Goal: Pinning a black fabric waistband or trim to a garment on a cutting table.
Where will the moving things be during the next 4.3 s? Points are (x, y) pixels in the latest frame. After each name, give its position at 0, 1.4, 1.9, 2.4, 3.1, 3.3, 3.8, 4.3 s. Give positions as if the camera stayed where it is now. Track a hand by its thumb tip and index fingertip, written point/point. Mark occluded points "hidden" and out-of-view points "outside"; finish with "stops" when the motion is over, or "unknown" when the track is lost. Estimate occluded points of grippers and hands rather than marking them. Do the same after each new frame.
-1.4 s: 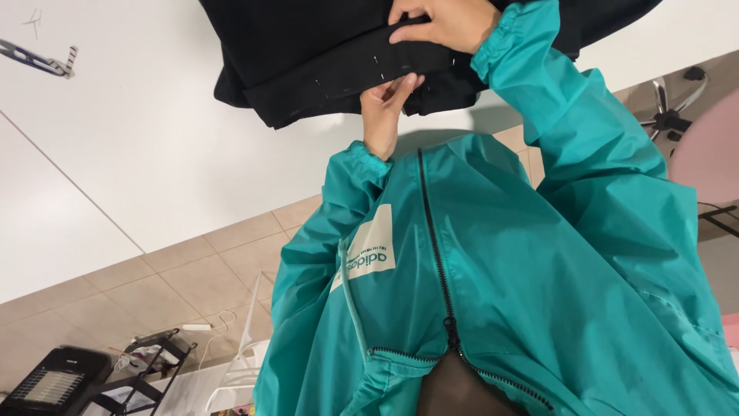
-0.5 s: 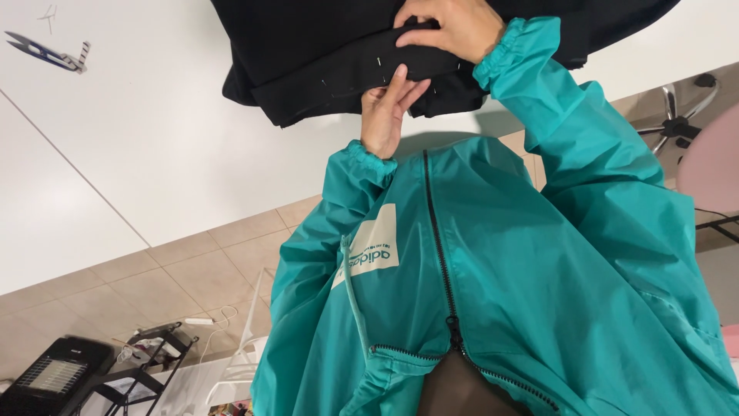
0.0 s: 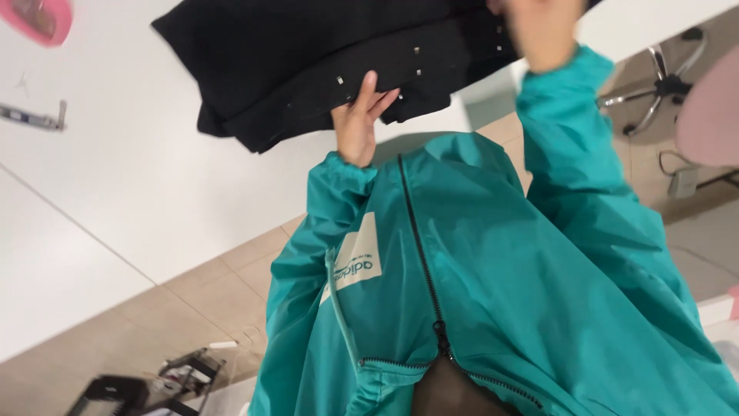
black garment with waistband: (346, 55) (365, 50) (372, 49) (372, 45) (381, 40) (382, 44) (370, 47) (370, 45)
sewing pin: (342, 87) (342, 87) (342, 87) (342, 87) (350, 82) (339, 60) (364, 71) (364, 64)
left hand: (371, 78)/(376, 71) (380, 74)/(382, 68) (386, 73)/(381, 60) (388, 71)/(383, 58) (390, 74)/(394, 66) (389, 76)/(391, 66) (383, 76)/(391, 66) (382, 78)/(392, 72)
right hand: (468, 16)/(468, 15) (563, 25)/(539, 17) (433, 45)/(439, 42) (425, 45)/(429, 41) (358, 70)/(358, 60) (355, 54)/(355, 49) (376, 55)/(381, 51) (377, 54)/(379, 47)

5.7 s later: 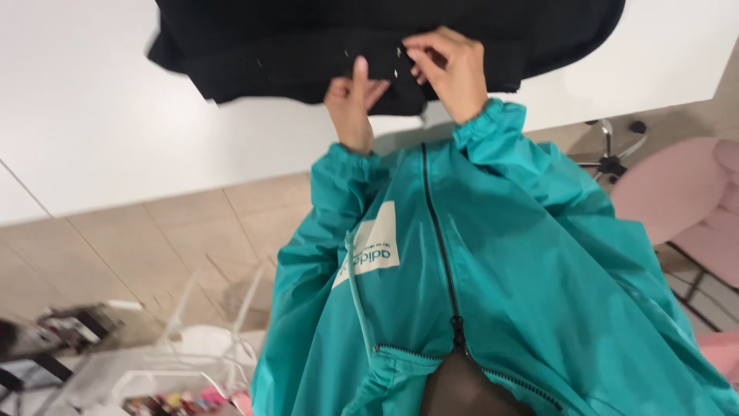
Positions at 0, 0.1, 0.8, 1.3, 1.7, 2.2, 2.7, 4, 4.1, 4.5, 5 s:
black garment with waistband: (381, 35) (368, 42) (376, 42) (377, 42) (381, 40) (388, 37) (388, 37) (363, 45) (360, 44) (362, 45) (366, 41)
sewing pin: (398, 60) (385, 70) (355, 70) (345, 74) (349, 71) (378, 62) (371, 63) stops
left hand: (361, 69)/(365, 89) (354, 68)/(359, 86) (366, 65)/(369, 84) (372, 66)/(372, 88) (377, 67)/(374, 89) (386, 71)/(389, 80) (381, 75)/(385, 81) (397, 75)/(398, 77) (397, 75)/(397, 77) (400, 77)/(397, 74) (409, 81)/(400, 83)
right hand: (413, 53)/(409, 46) (401, 57)/(397, 49) (390, 40)/(396, 40) (385, 53)/(392, 50) (385, 54)/(394, 51) (391, 40)/(402, 38) (417, 35)/(422, 32) (419, 69)/(447, 54) (419, 72)/(452, 54) (420, 78)/(425, 46) (427, 78)/(434, 47)

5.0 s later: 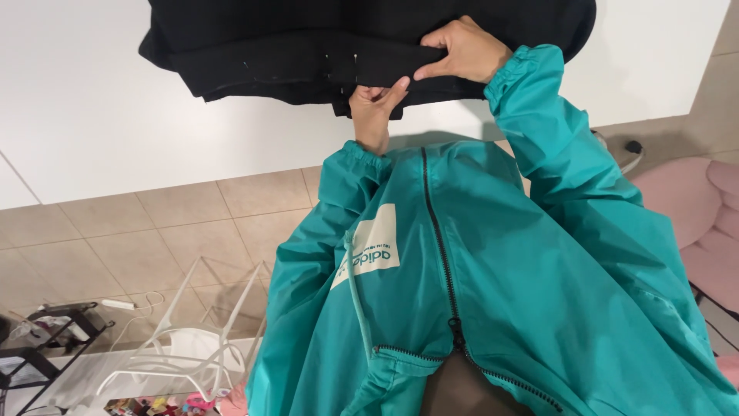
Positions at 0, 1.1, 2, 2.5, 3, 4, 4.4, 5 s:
black garment with waistband: (360, 40) (396, 4) (394, 50) (386, 34) (394, 50) (346, 57) (354, 58) (358, 62)
left hand: (403, 80)/(394, 82) (450, 86)/(447, 89) (475, 139)/(466, 150) (481, 134)/(474, 148) (459, 130)/(455, 144) (372, 87)/(368, 99) (377, 86)/(375, 93) (381, 91)/(390, 90)
right hand: (421, 78)/(428, 47) outside outside outside unknown

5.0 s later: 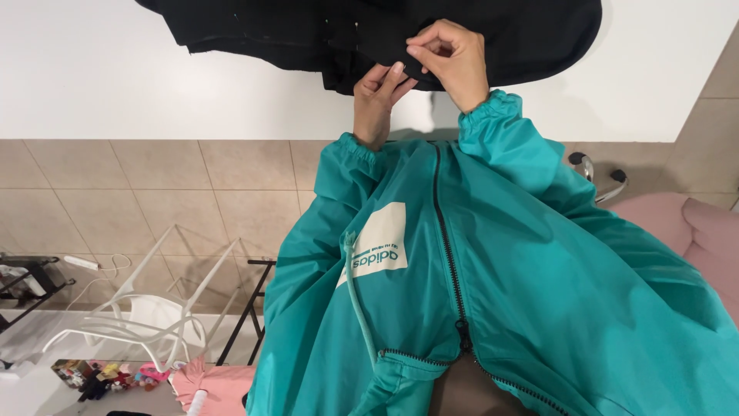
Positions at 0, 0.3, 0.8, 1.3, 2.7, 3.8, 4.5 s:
black garment with waistband: (381, 29) (358, 34) (358, 38) (351, 38) (349, 34) (357, 36) (357, 37)
sewing pin: hidden (445, 65) (450, 71) (467, 46) (451, 68) (458, 68) (459, 68)
left hand: (398, 65)/(407, 66) (393, 70)/(398, 77) (437, 68)/(441, 67) (435, 72)/(436, 79) (435, 80)/(435, 86) (442, 79)/(430, 92) (445, 84)/(443, 86)
right hand: (412, 43)/(413, 42) (455, 31)/(452, 21) (458, 58)/(459, 51) (469, 42)/(473, 45) (454, 58)/(461, 54) (459, 68)/(465, 64) (463, 57)/(470, 54)

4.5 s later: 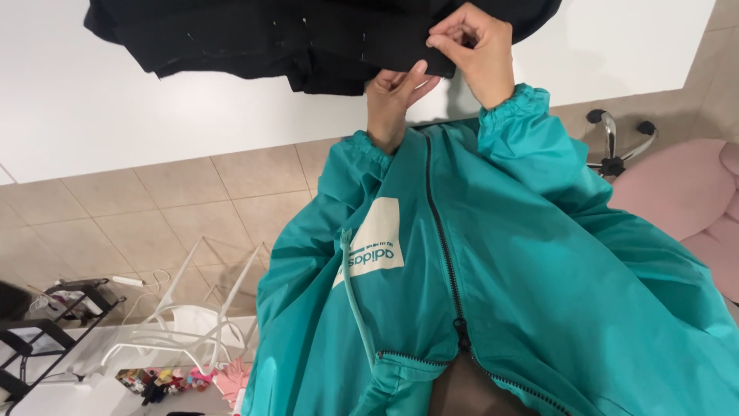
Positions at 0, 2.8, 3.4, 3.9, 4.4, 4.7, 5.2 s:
black garment with waistband: (319, 32) (566, 19) outside outside (497, 4) (494, 0) outside
left hand: (419, 66)/(417, 69) outside (296, 8)/outside outside (309, 3)/outside outside outside
right hand: (431, 35)/(439, 31) outside outside (710, 54)/(697, 47) (694, 100)/(638, 123) outside (393, 0)/outside

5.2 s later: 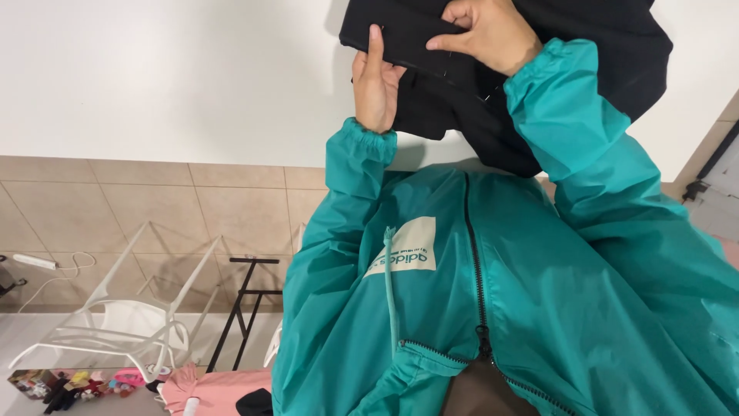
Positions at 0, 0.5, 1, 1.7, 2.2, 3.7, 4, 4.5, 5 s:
black garment with waistband: (508, 67) (511, 72) (507, 69) (512, 73) (519, 73) (511, 77) (513, 81) (501, 84) (493, 84)
sewing pin: (447, 67) (447, 67) (447, 67) (461, 59) (459, 70) (465, 75) stops
left hand: (371, 35)/(396, 31) (412, 59)/(420, 61) (432, 75)/(429, 78) (442, 77)/(432, 75) (444, 75)/(438, 71) (432, 80)/(431, 74) (433, 78)/(434, 78) (441, 79)/(431, 89) (453, 90)/(449, 99)
right hand: (430, 51)/(446, 40) (456, 61)/(463, 44) (455, 64)/(464, 45) (465, 46)/(469, 48) (462, 64)/(472, 62) (486, 55)/(491, 46) (487, 77)/(498, 63) (477, 91)/(499, 86) (475, 101)/(488, 76)

